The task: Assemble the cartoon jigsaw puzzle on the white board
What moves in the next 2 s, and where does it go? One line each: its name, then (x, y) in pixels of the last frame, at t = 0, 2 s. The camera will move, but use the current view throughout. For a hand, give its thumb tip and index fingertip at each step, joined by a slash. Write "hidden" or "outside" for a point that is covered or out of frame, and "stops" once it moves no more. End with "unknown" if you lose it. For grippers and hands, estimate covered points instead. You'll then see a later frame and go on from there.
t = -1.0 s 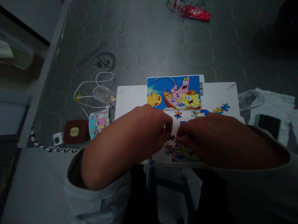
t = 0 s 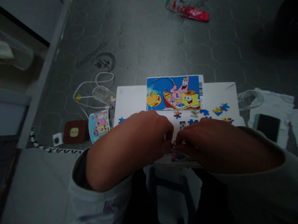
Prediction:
left hand: (163, 136)/(162, 142) (173, 146)/(163, 141)
right hand: (175, 144)/(181, 146) (177, 148)/(185, 153)

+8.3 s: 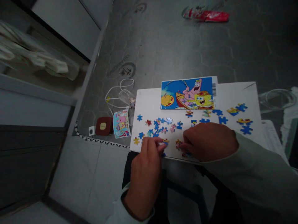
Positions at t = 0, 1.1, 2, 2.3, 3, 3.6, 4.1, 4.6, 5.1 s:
red puzzle piece: (149, 123) hidden (179, 143) (169, 134) (148, 117) hidden hidden hidden hidden
left hand: (157, 146)/(160, 146) (146, 125)/(147, 121) (172, 139)/(176, 141) (167, 141)/(170, 142) (143, 116)/(143, 116) (154, 120)/(150, 120) (154, 122)/(150, 121) (152, 123)/(149, 121) (152, 126)/(149, 123)
right hand: (180, 143)/(186, 141) (184, 142)/(194, 149) (186, 140)/(195, 146) (186, 141)/(195, 146) (184, 141)/(195, 148) stops

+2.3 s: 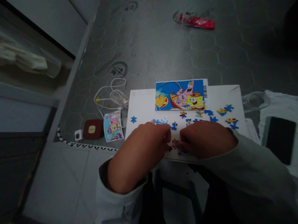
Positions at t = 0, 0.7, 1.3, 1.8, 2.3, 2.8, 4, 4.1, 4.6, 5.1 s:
red puzzle piece: (164, 135) (142, 119) hidden hidden hidden hidden hidden hidden hidden hidden
left hand: (162, 142)/(165, 143) (137, 117)/(137, 118) (149, 121)/(144, 122) (148, 124)/(145, 122) (146, 124)/(144, 123) (147, 128)/(144, 125) (149, 126)/(142, 125) (149, 125)/(142, 125) (155, 125)/(150, 124) (154, 124)/(149, 126)
right hand: (181, 141)/(189, 146) (179, 142)/(189, 148) (179, 141)/(189, 148) (181, 142)/(190, 149) (182, 141)/(190, 149) (181, 141)/(189, 148) (179, 142)/(189, 148) (179, 142)/(189, 147) (190, 130)/(197, 134) (184, 117)/(188, 113)

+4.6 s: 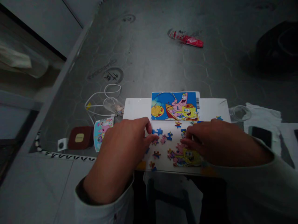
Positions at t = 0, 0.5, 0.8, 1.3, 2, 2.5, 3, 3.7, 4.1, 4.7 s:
red and yellow striped puzzle piece: (178, 125) (178, 124) (175, 128) (174, 128) (176, 136) (172, 140) (173, 139) (174, 132) (175, 132) (173, 130)
blue puzzle piece with red edge: hidden hidden hidden hidden hidden (169, 142) (170, 140) (171, 134) stops
left hand: (150, 135)/(145, 135) (150, 134)/(145, 136) (150, 133)/(146, 135) (151, 133)/(147, 134) (158, 137)/(154, 133) (165, 138)/(166, 141) (159, 138)/(163, 141) (163, 134)/(171, 129) (167, 133)/(173, 128) (167, 134)/(167, 130)
right hand: (184, 140)/(191, 143) (179, 127)/(182, 122) (177, 129)/(179, 125) (177, 129)/(175, 125) (180, 135)/(179, 135) (175, 139)/(175, 141) (174, 135)/(177, 139) (177, 129)/(179, 135) (179, 129)/(181, 136) (176, 134)/(173, 126)

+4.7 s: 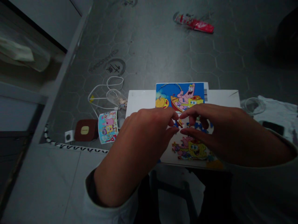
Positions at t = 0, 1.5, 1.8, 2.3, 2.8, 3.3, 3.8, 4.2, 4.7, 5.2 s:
left hand: (172, 127)/(173, 123) (172, 127)/(171, 127) (171, 127)/(170, 128) (174, 127)/(168, 128) (174, 129)/(170, 128) (174, 129)/(172, 129) (172, 128)/(174, 129) (171, 126)/(174, 129) (171, 126)/(173, 129) (168, 126)/(172, 123)
right hand: (182, 127)/(179, 119) (185, 126)/(181, 124) (184, 126)/(182, 126) (186, 127)/(183, 126) (185, 126)/(181, 124) (189, 126)/(184, 124) (189, 125)/(183, 123) (190, 124)/(183, 122) (190, 123)/(184, 122) (209, 116)/(203, 111)

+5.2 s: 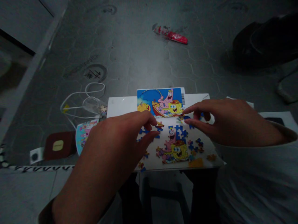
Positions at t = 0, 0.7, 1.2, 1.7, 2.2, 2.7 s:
right hand: (187, 119)/(182, 114) (210, 117)/(212, 112) (198, 127)/(208, 126) (198, 127)/(201, 126) (194, 109)/(183, 103) (189, 114)/(174, 103)

